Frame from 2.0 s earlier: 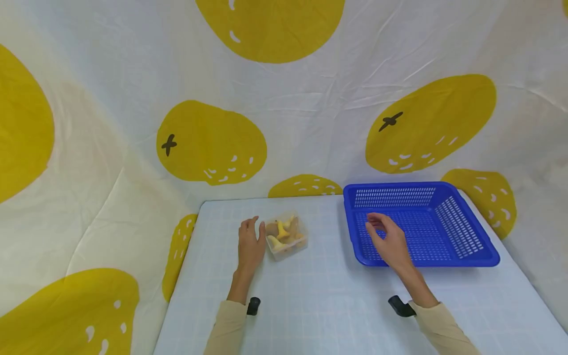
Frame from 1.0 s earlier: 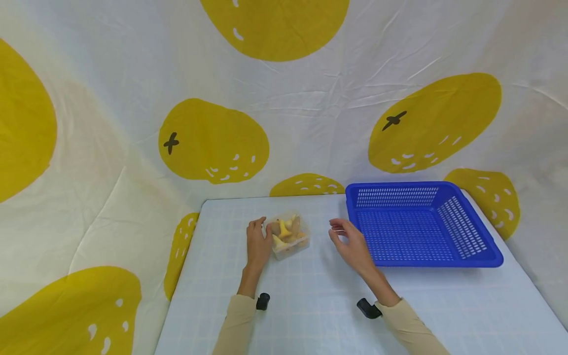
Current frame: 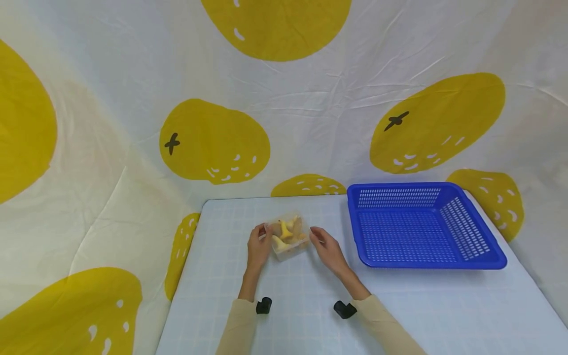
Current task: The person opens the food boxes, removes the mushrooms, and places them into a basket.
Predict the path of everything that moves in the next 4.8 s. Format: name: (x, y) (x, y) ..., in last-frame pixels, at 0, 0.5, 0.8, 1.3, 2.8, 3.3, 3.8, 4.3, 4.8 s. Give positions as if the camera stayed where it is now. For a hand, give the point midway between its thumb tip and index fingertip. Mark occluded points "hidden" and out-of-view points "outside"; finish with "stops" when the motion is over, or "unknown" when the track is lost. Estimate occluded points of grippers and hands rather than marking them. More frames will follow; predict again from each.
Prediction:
clear plastic food box with hinged lid: (288, 236) (291, 240) (293, 242) stops
left hand: (267, 227) (271, 231) (274, 236) (282, 249) (284, 250) (284, 251) (284, 251) (279, 247) (273, 242)
right hand: (310, 232) (312, 240) (315, 243) (318, 248) (299, 259) (300, 259) (300, 257) (314, 246) (314, 239)

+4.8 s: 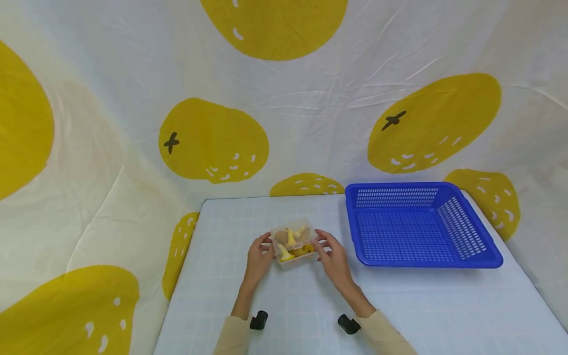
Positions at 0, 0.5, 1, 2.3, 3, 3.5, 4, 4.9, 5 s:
right hand: (312, 238) (309, 227) (306, 215) (303, 205) (304, 213) (305, 217) (297, 227) (289, 233) (290, 232)

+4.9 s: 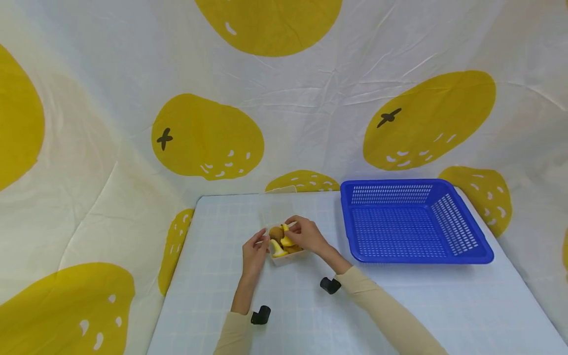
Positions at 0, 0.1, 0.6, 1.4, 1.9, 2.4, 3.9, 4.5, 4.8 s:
small yellow chanterelle mushroom: (286, 237) (287, 236) (301, 230) (330, 219) (353, 219) (365, 228) (367, 236) stops
right hand: (283, 231) (285, 229) (301, 223) (333, 213) (358, 211) (370, 221) (362, 222) (348, 209) (337, 208)

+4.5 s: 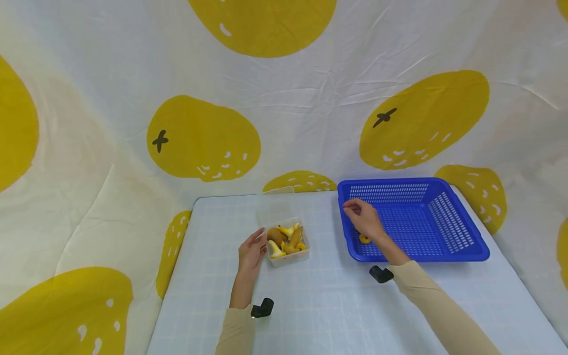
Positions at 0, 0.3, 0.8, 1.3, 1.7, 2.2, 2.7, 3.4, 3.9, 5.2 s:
pale yellow chanterelle mushroom: (275, 250) (275, 250) (275, 250) (275, 250) (275, 250) (274, 250) (276, 244) (291, 232) (312, 223) (370, 220)
right hand: (346, 209) (334, 208) (313, 213) (292, 224) (279, 237) (272, 247) (274, 241) (291, 226) (314, 216) (375, 214)

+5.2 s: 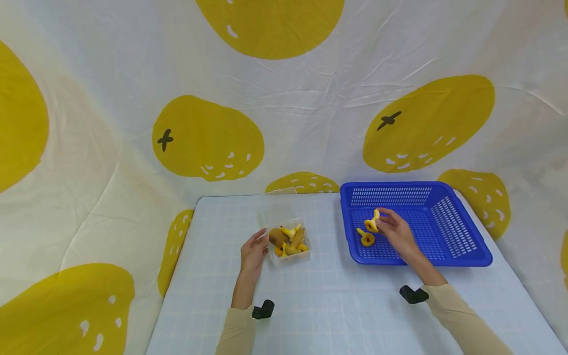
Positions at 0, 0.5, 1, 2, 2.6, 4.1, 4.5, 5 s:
pale yellow chanterelle mushroom: (373, 223) (379, 230) (382, 237) hidden (389, 234) stops
right hand: (378, 216) (382, 224) (384, 231) (371, 219) (345, 211) (294, 243) (293, 248) (289, 238)

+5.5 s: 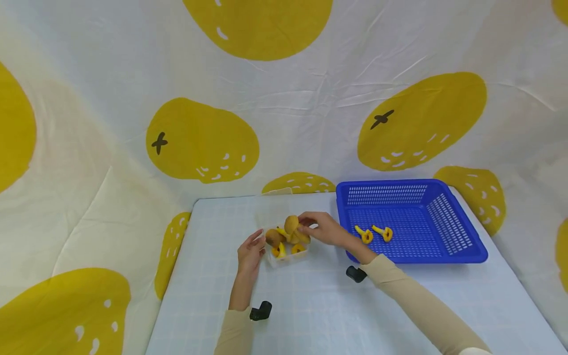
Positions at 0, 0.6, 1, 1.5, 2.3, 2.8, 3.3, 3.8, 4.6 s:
large brown-capped mushroom: (294, 228) (317, 216) (332, 211) (346, 204) (354, 205) (354, 212) (357, 214) stops
right hand: (296, 228) (319, 216) (334, 210) (349, 203) (358, 205) (360, 213) (364, 214) (360, 209) (330, 211)

